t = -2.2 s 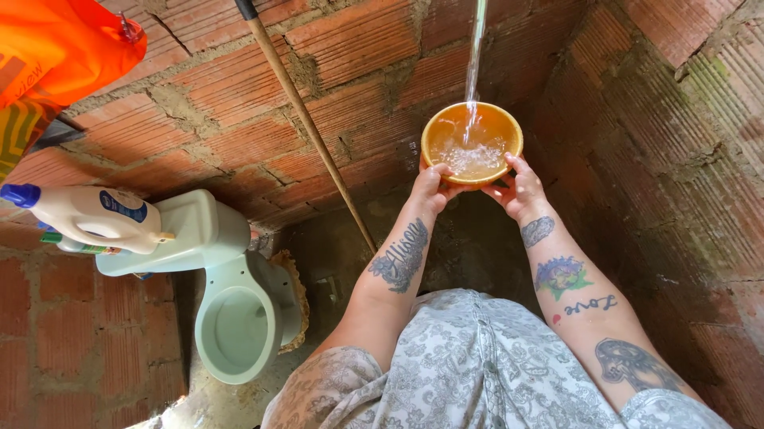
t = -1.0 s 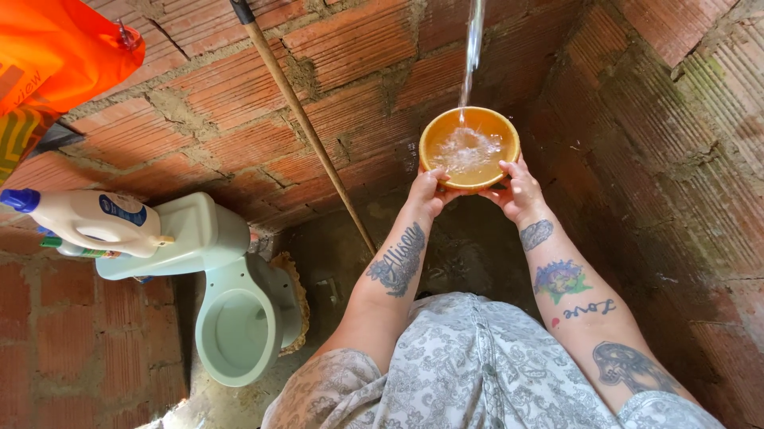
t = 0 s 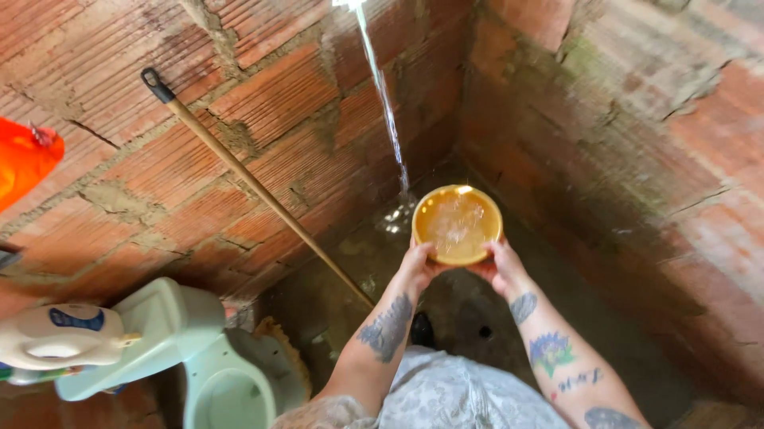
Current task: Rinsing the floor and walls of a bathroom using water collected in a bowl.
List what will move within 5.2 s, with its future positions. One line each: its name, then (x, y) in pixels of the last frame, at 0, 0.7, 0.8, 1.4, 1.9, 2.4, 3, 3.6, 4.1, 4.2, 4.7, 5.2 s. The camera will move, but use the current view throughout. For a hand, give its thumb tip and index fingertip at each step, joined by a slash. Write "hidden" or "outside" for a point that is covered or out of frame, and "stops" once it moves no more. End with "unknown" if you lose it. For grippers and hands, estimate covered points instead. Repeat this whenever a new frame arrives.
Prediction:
yellow-orange plastic bowl: (457, 225) (508, 341) (514, 297) outside (497, 245) (473, 282) (418, 206) (409, 176) (403, 164) (405, 162) (410, 160) (402, 147)
left hand: (437, 247)/(429, 222) (488, 343)/(487, 317) (485, 295)/(496, 279) outside (461, 240)/(464, 242) (447, 298)/(435, 286) (395, 219)/(390, 210) (389, 197)/(384, 192) (388, 189)/(375, 178) (390, 189)/(375, 175) (394, 186)/(376, 169) (387, 177)/(368, 161)
right hand: (484, 243)/(487, 224) (535, 328)/(531, 311) (547, 289)/(537, 276) outside (547, 247)/(536, 242) (517, 283)/(511, 278) (453, 210)/(451, 212) (441, 175)/(437, 176) (439, 160)/(433, 163) (439, 157)/(436, 159) (397, 183)/(394, 176) (383, 173)/(382, 176)

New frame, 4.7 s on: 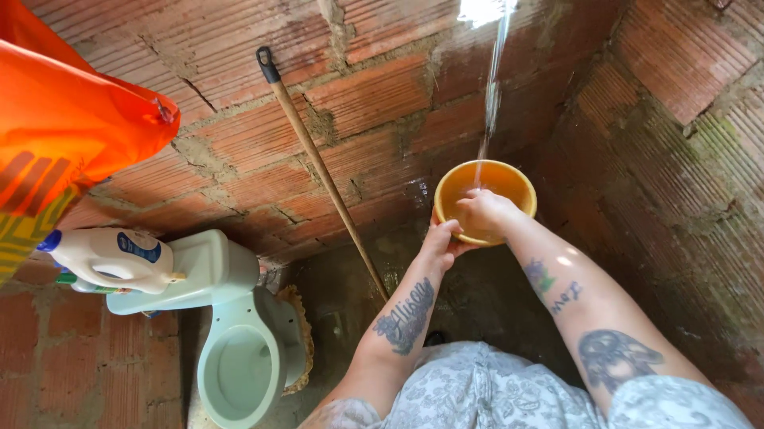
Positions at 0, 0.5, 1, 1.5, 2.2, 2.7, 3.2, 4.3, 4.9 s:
yellow-orange plastic bowl: (485, 201) (479, 184) (478, 184) (478, 181) (481, 181) (481, 185) (482, 187) (480, 191) (480, 194)
left hand: (459, 223)/(445, 197) (455, 211)/(439, 187) (458, 209)/(440, 183) (455, 206)/(444, 189) (456, 206)/(447, 185) (456, 207)/(445, 188) (456, 211)/(445, 189) (454, 213)/(443, 191) (455, 218)/(443, 194)
right hand: (463, 220)/(462, 211) (451, 204)/(448, 205) (503, 186)/(507, 176) (511, 193)/(499, 195) (512, 199)/(499, 197) (512, 202)/(500, 200) (513, 205)/(500, 203) (508, 210)/(498, 204) (508, 215)/(498, 209)

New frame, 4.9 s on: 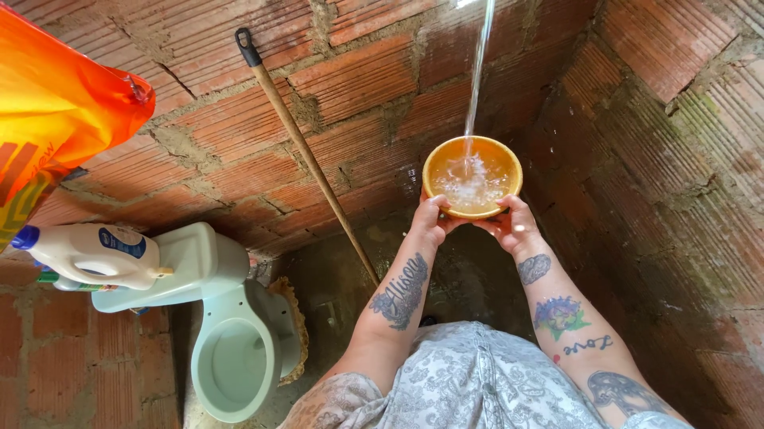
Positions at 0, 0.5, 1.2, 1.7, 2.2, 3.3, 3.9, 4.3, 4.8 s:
yellow-orange plastic bowl: (473, 178) (484, 196) (547, 205) (615, 87) (494, 181) (474, 175) (478, 177) (483, 171) (483, 172)
left hand: (448, 203)/(435, 179) (459, 216)/(450, 191) (525, 194)/(529, 191) (579, 75)/(562, 73) (474, 195)/(469, 181) (460, 192)/(453, 177) (471, 199)/(450, 182) (477, 192)/(454, 176) (475, 193)/(459, 181)
right hand: (501, 197)/(491, 192) (507, 217)/(508, 205) (578, 214)/(563, 209) (675, 80)/(643, 93) (523, 189)/(517, 189) outside outside outside outside

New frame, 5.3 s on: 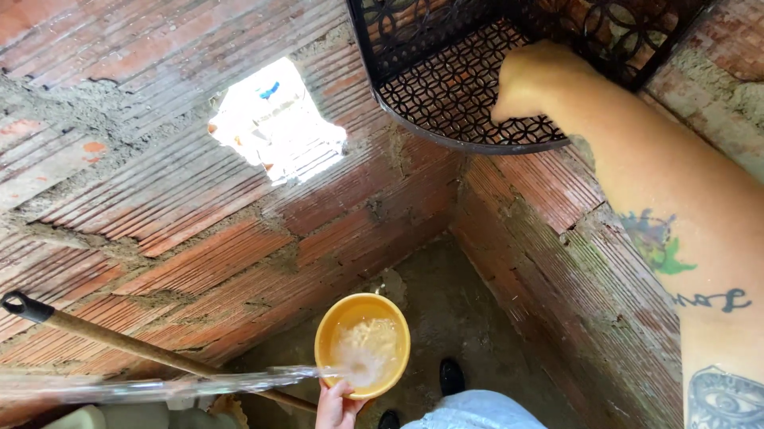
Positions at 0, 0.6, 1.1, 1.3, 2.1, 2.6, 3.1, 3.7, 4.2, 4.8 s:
yellow-orange plastic bowl: (362, 346) (363, 353) (362, 354) (360, 354) (358, 355) (361, 360) (358, 368) (359, 377) (374, 392) (450, 391)
left hand: (351, 388)/(337, 360) (351, 394)/(333, 364) (350, 396)/(329, 364) (349, 397)/(327, 364) (348, 403)/(327, 373) (350, 403)/(328, 377) (348, 412)/(325, 380) (344, 423)/(323, 384) outside/(340, 387) (425, 418)/(411, 372)
right hand: (497, 116)/(517, 90) (522, 118)/(519, 114) (473, 120)/(466, 81) (449, 100)/(458, 60) (442, 87)/(443, 77) (369, 119)/(391, 104) (412, 81)/(404, 83) (368, 371)/(365, 367) (388, 387)/(390, 378) (456, 326)/(452, 324)

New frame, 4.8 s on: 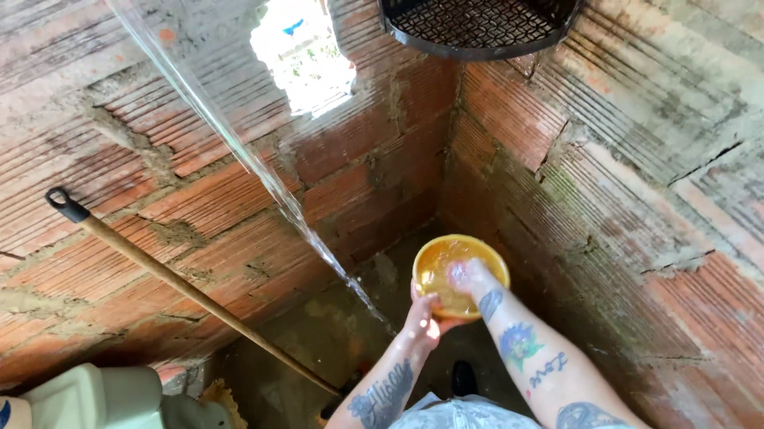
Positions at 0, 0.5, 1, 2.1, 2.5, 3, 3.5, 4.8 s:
yellow-orange plastic bowl: (460, 278) (495, 202) (494, 201) (496, 175) (478, 169) (473, 170) (460, 162) (488, 181)
left hand: (440, 297)/(423, 271) (481, 226)/(455, 199) (482, 223)/(455, 195) (478, 202)/(450, 174) (463, 199)/(432, 174) (457, 199)/(426, 176) (446, 194)/(413, 173) (473, 212)/(441, 185)
right hand: (456, 257)/(452, 255) (498, 130)/(492, 133) (480, 168)/(481, 169) (518, 49)/(517, 40) (536, 51)/(534, 43) (452, 42)/(459, 38) (512, 47)/(507, 41) (551, 64)/(581, 33)

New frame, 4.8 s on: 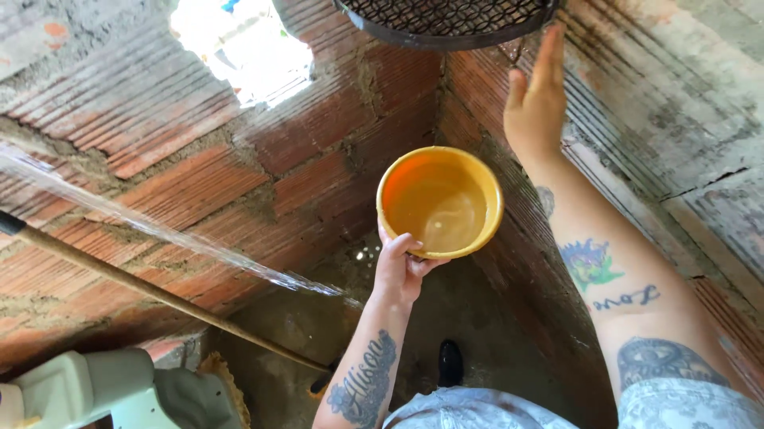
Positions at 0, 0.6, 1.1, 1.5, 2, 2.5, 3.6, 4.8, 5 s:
yellow-orange plastic bowl: (439, 203) (456, 238) (540, 177) (534, 172) (485, 271) (466, 144) (355, 303) (294, 322) (305, 310)
left hand: (418, 242)/(391, 203) (421, 268)/(413, 228) (467, 155)/(486, 160) (458, 144)/(479, 152) (442, 261)/(452, 269) (384, 129)/(427, 152) (352, 339)/(345, 322) outside outside
right hand: (515, 67)/(553, 28) (513, 227)/(484, 227) (633, 171)/(573, 162) (632, 148)/(579, 144) (539, 269)/(507, 268) (548, 120)/(493, 131) (437, 281)/(439, 270) (321, 331)/(323, 308) (328, 324)/(334, 304)

